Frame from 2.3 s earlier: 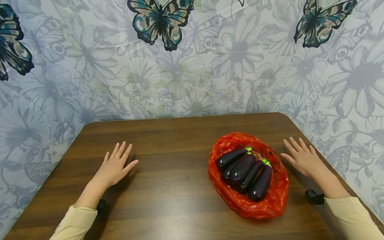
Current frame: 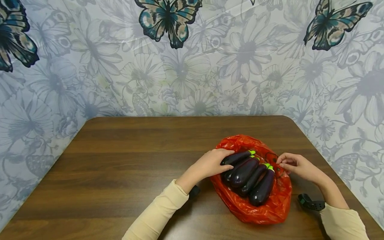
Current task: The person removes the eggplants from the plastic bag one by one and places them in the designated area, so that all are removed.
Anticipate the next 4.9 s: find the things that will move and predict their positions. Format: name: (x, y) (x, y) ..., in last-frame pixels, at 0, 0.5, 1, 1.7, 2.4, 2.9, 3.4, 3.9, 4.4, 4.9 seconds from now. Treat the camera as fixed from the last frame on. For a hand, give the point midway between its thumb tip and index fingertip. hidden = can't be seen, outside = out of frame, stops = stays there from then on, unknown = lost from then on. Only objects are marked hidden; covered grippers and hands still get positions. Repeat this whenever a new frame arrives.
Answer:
dark purple eggplant: (236, 159) (236, 159) (236, 159) (240, 156) (201, 132) (203, 139) (203, 141) (202, 145) (202, 148) (200, 146)
left hand: (234, 161) (231, 162) (231, 163) (231, 159) (194, 136) (196, 144) (196, 145) (194, 150) (195, 150) (195, 142)

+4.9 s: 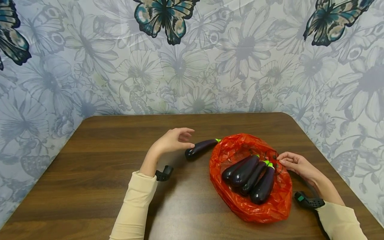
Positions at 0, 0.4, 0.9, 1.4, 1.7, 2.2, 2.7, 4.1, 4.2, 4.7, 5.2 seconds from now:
dark purple eggplant: (245, 171) (245, 171) (245, 171) (247, 168) (248, 169) (243, 166) (225, 152) (188, 142) stops
left hand: (194, 140) (216, 139) (244, 163) (248, 174) (245, 174) (240, 169) (220, 154) (181, 146) (181, 147) (180, 146) (178, 146)

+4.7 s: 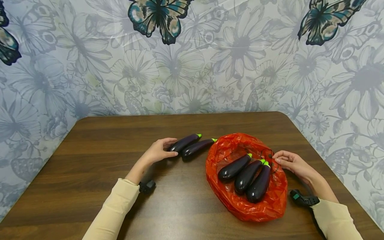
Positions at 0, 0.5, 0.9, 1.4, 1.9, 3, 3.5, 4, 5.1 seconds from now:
dark purple eggplant: (234, 168) (234, 168) (234, 168) (234, 168) (234, 168) (237, 166) (235, 162) (222, 152) (175, 131)
left hand: (176, 147) (174, 147) (171, 143) (206, 141) (238, 167) (236, 172) (233, 165) (220, 150) (166, 129)

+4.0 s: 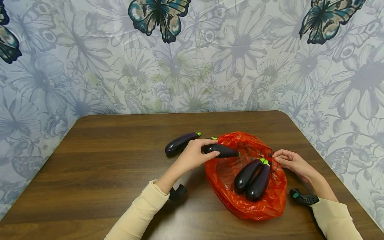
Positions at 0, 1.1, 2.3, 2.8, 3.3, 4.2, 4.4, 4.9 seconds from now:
dark purple eggplant: (220, 151) (175, 130) (172, 136) stops
left hand: (219, 149) (166, 127) (162, 139) (161, 137) (162, 137) (178, 129) (202, 136) (247, 162)

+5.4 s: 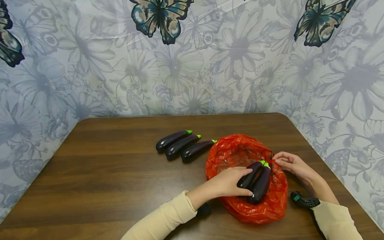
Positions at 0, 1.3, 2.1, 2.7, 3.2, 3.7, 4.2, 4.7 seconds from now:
dark purple eggplant: (249, 176) (229, 165) (209, 144) (186, 127) (163, 121) (156, 125) (158, 126) (159, 128)
left hand: (254, 183) (220, 166) (199, 145) (174, 129) (152, 123) (145, 125) (147, 126) (148, 127)
right hand: (276, 162) (262, 162) (263, 163) stops

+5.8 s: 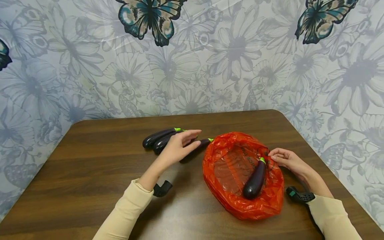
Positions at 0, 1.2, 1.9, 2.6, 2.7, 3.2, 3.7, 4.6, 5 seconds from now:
dark purple eggplant: (255, 180) (257, 177) (256, 176) (254, 174) (254, 174) (252, 171) (244, 162) (198, 135) (162, 122)
left hand: (200, 137) (259, 191) (257, 188) (254, 182) (253, 182) (251, 178) (240, 166) (184, 139) (147, 128)

